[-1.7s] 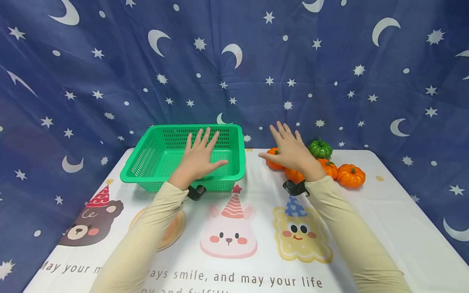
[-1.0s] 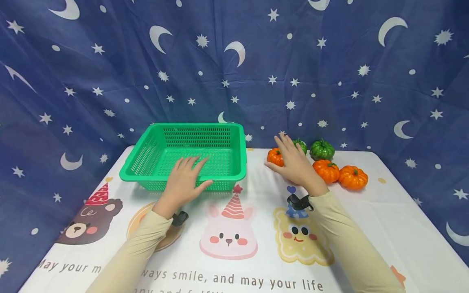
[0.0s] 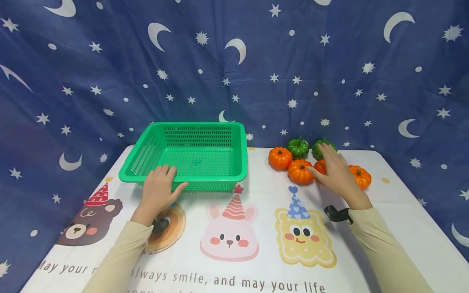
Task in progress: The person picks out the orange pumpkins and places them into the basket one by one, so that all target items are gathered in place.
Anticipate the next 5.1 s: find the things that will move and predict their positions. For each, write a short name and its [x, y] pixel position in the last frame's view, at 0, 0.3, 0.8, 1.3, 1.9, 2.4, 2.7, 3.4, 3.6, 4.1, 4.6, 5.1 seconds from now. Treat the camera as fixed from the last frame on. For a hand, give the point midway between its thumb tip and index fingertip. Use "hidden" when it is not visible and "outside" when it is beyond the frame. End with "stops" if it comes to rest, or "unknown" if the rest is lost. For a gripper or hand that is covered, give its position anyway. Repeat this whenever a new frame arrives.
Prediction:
small orange pumpkin: [360, 177] [360, 177] [360, 177] [360, 177] [360, 177] [360, 177] [360, 177] [354, 180] [354, 180] [354, 180] [356, 177] [349, 151]
right hand: [313, 156] [334, 160] [355, 164] [359, 171] [358, 176] [360, 178] [360, 179] [362, 182] [362, 181] [358, 181] [361, 178] [356, 151]

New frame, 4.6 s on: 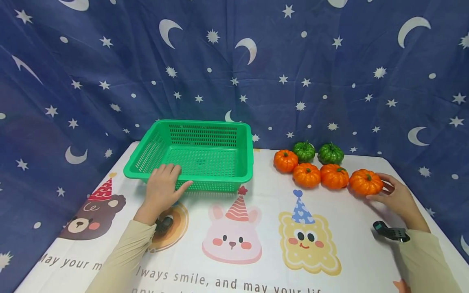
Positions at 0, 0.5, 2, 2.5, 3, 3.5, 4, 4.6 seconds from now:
small orange pumpkin: [365, 183] [361, 156] [230, 120] [206, 135] [196, 147] [196, 154] [195, 156] [196, 160]
right hand: [368, 184] [364, 157] [235, 120] [210, 134] [200, 146] [200, 152] [200, 154] [200, 156]

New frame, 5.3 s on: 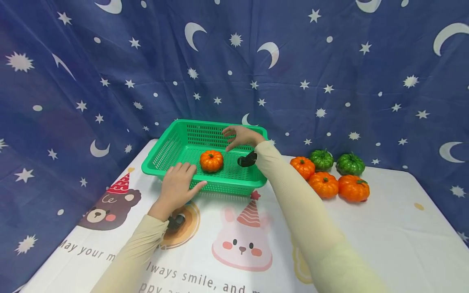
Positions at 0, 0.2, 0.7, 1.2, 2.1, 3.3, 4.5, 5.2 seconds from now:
right hand: [223, 142] [227, 135] [244, 131] [262, 137] [307, 161] [352, 172] [357, 181] [354, 184]

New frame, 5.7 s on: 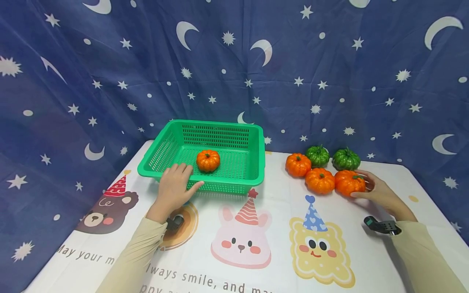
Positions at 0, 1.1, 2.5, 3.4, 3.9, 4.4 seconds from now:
orange pumpkin with green stem: [350, 184] [349, 185] [354, 182] [342, 147] [311, 133] [276, 130]
right hand: [351, 182] [353, 185] [359, 182] [347, 146] [315, 132] [281, 128]

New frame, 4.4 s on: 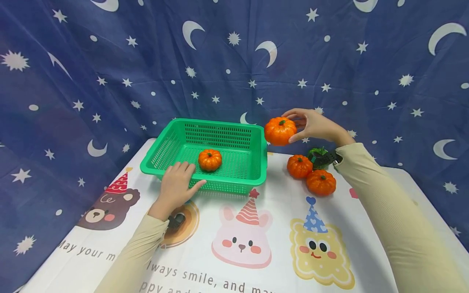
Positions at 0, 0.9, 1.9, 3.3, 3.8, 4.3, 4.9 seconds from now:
orange pumpkin with green stem: [280, 131] [233, 145] [221, 161] [210, 163] [206, 167] [207, 169] [212, 170]
right hand: [284, 129] [236, 143] [223, 158] [211, 160] [208, 164] [211, 166] [215, 166]

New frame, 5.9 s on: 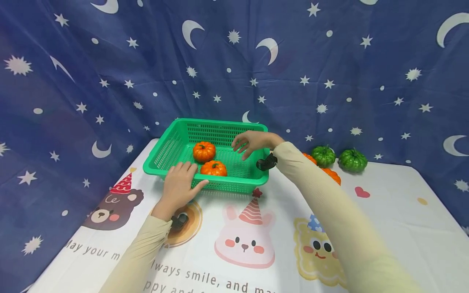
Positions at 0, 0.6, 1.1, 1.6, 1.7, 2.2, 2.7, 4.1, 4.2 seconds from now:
right hand: [236, 154] [253, 146] [273, 145] [293, 151] [297, 152] [314, 159] [326, 165] [328, 171] [328, 171]

